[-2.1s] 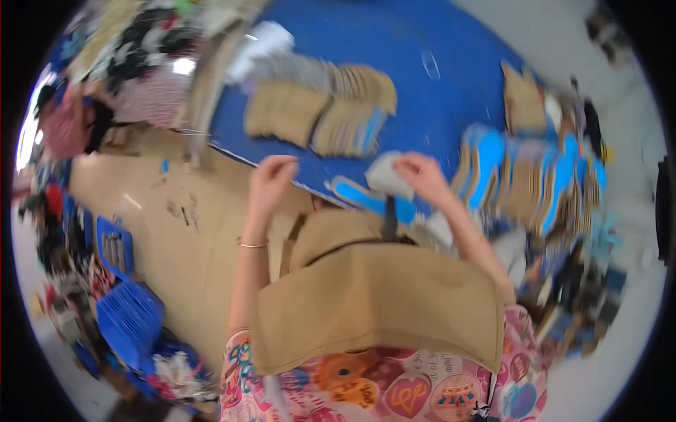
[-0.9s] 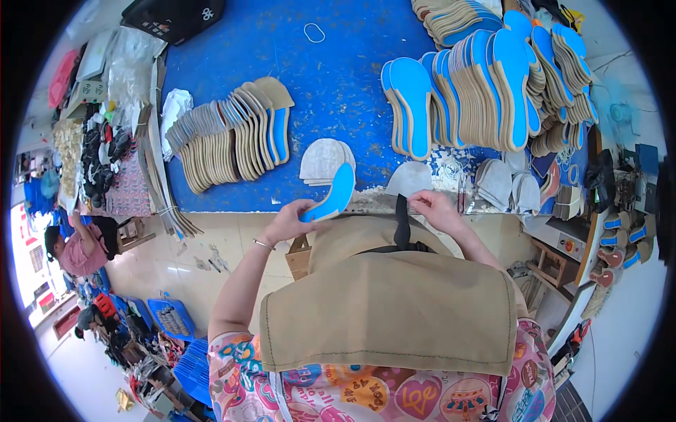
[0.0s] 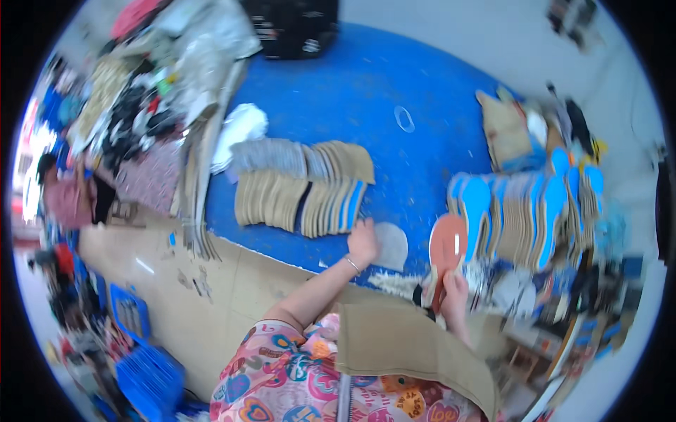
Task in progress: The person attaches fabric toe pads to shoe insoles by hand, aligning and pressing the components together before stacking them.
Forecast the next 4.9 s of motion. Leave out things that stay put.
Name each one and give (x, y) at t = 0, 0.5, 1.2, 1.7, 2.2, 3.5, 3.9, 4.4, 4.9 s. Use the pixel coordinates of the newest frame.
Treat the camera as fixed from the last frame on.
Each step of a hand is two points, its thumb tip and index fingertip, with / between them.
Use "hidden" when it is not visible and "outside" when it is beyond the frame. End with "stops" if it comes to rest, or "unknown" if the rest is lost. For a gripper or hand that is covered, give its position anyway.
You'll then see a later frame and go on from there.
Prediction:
blue and red-brown insole: (444, 258) (455, 233) (445, 238) (397, 251) (401, 245) (433, 245) (434, 247) (427, 248) (443, 228)
bunch of grey fabric toe pads: (389, 246) (392, 245) (376, 230) (392, 207) (402, 202) (420, 230) (421, 233) (407, 233) (366, 246)
left hand: (378, 242)/(371, 223) (379, 236)/(378, 231) (362, 224)/(379, 219) (352, 219)/(387, 216) (360, 214)/(394, 210) (420, 234)/(427, 229) (415, 235)/(428, 239) (401, 232)/(416, 231) (348, 244)/(366, 228)
right hand: (447, 272)/(440, 273) (460, 249)/(451, 253) (449, 256)/(443, 258) (399, 271)/(398, 261) (406, 267)/(400, 260) (443, 253)/(424, 259) (444, 258)/(421, 259) (440, 261)/(420, 263) (451, 234)/(437, 242)

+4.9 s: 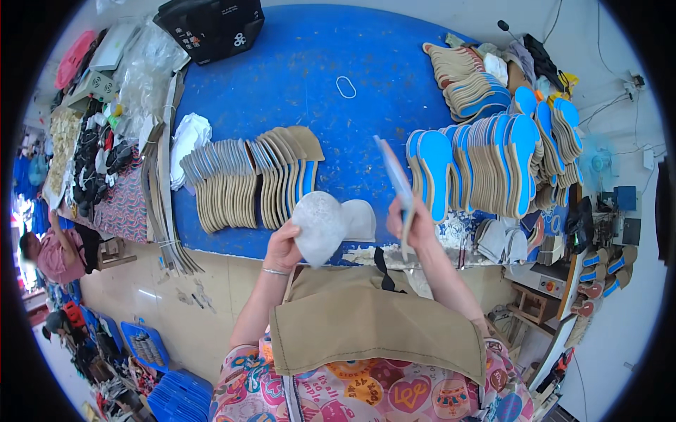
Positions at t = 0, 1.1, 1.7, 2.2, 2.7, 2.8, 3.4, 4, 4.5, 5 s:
blue and red-brown insole: (399, 190) (355, 163) stops
bunch of grey fabric toe pads: (319, 226) (338, 211) (331, 215) (294, 171) (305, 168) (305, 169) (282, 195) (302, 190) (326, 205) (286, 232)
blue and red-brown insole: (436, 169) (440, 160) (460, 181) (326, 221) (324, 217) (324, 218) (315, 224) (337, 211) (357, 212) (388, 166)
left hand: (303, 227)/(320, 207) (329, 210)/(346, 205) (319, 216)/(337, 204) (277, 204)/(306, 185) (280, 208)/(306, 188) (279, 208)/(305, 188) (276, 216)/(302, 196) (318, 209)/(316, 188) (325, 218)/(344, 204) (267, 241)/(282, 218)
right hand: (411, 194)/(397, 206) (440, 187)/(449, 172) (461, 187)/(458, 166) (348, 245)/(336, 235) (342, 241)/(329, 233) (342, 241)/(329, 233) (339, 242)/(330, 238) (358, 227)/(352, 215) (388, 217)/(367, 212) (397, 169)/(391, 169)

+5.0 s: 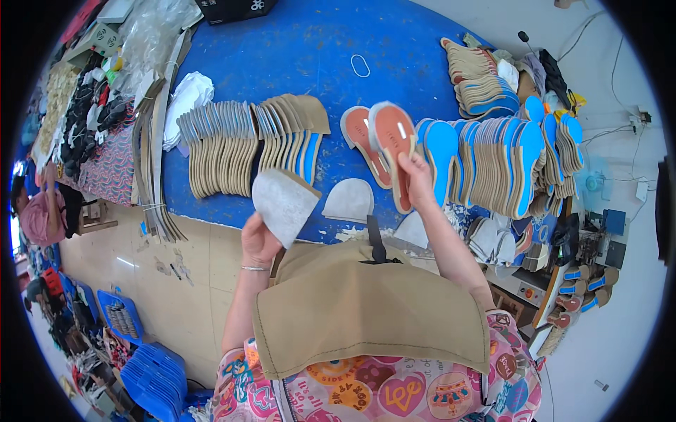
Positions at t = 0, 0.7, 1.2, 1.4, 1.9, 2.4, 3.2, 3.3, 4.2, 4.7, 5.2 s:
bunch of grey fabric toe pads: (284, 205) (325, 214) (319, 189) (322, 189) (326, 173) (307, 145) (309, 147) (309, 148) (350, 179) (353, 182) (353, 183)
blue and red-brown insole: (397, 150) (383, 147) stops
blue and red-brown insole: (441, 156) (441, 156) (449, 155) (457, 156) (441, 162) (340, 191) (343, 185) (342, 180) (376, 184) (379, 192) (379, 192)
left hand: (264, 212)/(281, 189) (300, 202)/(320, 194) (295, 178)/(314, 173) (295, 178)/(317, 172) (293, 168)/(323, 153) (277, 174)/(314, 157) (302, 169)/(324, 154) (318, 168)/(322, 156) (351, 180)/(356, 180) (344, 174)/(356, 184) (340, 173)/(353, 185)
right hand: (405, 154)/(397, 153) (434, 183)/(447, 166) (446, 181)/(454, 164) (454, 181)/(460, 162) (448, 177)/(425, 156) (361, 199)/(339, 202) (357, 191)/(344, 194) (353, 187)/(345, 190) (397, 179)/(370, 183) (399, 187)/(371, 182) (400, 190)/(371, 186)

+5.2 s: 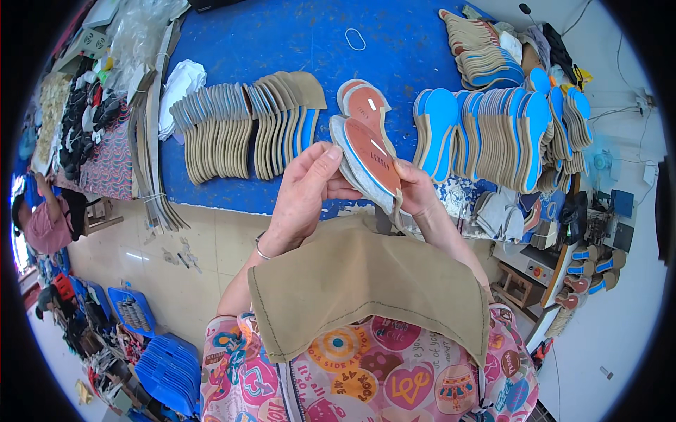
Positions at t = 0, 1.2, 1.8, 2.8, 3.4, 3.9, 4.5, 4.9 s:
bunch of grey fabric toe pads: (348, 156) (355, 157) (298, 198) (314, 114) (293, 121) (296, 117) (336, 141) (326, 152)
blue and red-brown insole: (376, 165) (382, 162) (357, 98) stops
blue and red-brown insole: (440, 130) (440, 130) (440, 130) (325, 164) (325, 161) (332, 149) (366, 148) (431, 122)
left hand: (332, 146)/(348, 158) (342, 150)/(353, 137) (279, 192)/(295, 179) (275, 153)/(307, 134) (270, 154)/(300, 130) (311, 137)/(317, 122) (329, 141)/(342, 137) (303, 157)/(312, 142)
right hand: (401, 163)/(370, 160) (402, 159)/(371, 153) (402, 128)/(418, 117) (349, 182)/(337, 176) (348, 174)/(331, 170) (352, 166)/(347, 164) (396, 150)/(370, 151) (438, 125)/(431, 145)

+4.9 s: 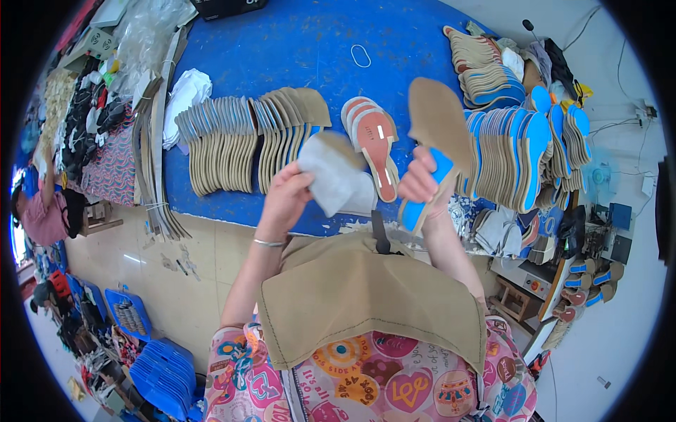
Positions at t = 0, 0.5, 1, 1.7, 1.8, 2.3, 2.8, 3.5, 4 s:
bunch of grey fabric toe pads: (331, 172) (303, 198) (321, 190) (310, 172) (313, 171) (295, 139) (291, 141) (293, 159) (340, 164)
blue and red-brown insole: (434, 148) (370, 144) stops
blue and red-brown insole: (445, 151) (445, 151) (446, 143) (423, 149) (422, 133) (328, 180) (326, 177) (331, 175) (367, 170)
left hand: (308, 175)/(317, 161) (283, 190)/(300, 178) (307, 184)/(328, 172) (288, 170)/(310, 155) (287, 165)/(310, 151) (269, 170)/(301, 152) (266, 174)/(297, 155) (286, 173)/(319, 155) (346, 168)/(346, 159)
right hand: (441, 149)/(433, 169) (416, 152)/(432, 137) (444, 171)/(455, 154) (441, 148)/(431, 132) (437, 147)/(421, 131) (341, 204)/(333, 195) (337, 201)/(326, 194) (351, 195)/(341, 190) (392, 180)/(369, 174)

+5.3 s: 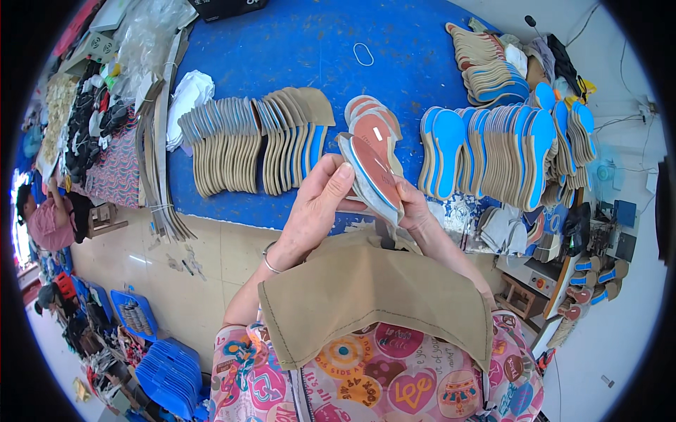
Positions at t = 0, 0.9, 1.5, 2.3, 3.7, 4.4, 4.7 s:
bunch of grey fabric toe pads: (356, 177) (356, 178) (354, 182) (355, 183) (328, 231) (321, 231) (305, 195)
blue and red-brown insole: (378, 179) (379, 180) (377, 182) (377, 183) (383, 155) stops
blue and red-brown insole: (448, 148) (448, 148) (448, 148) (448, 148) (448, 148) (467, 146) (440, 166)
left hand: (342, 166)/(358, 161) (341, 167)/(361, 170) (336, 167)/(358, 161) (338, 169)/(358, 166) (319, 227)/(330, 224) (303, 245)/(318, 231) (288, 200)/(307, 180)
right hand: (402, 186)/(367, 171) (403, 187)/(369, 173) (401, 189)/(368, 176) (398, 189)/(370, 179) (432, 160)/(452, 146) (462, 173)/(468, 158) (443, 173)/(453, 162)

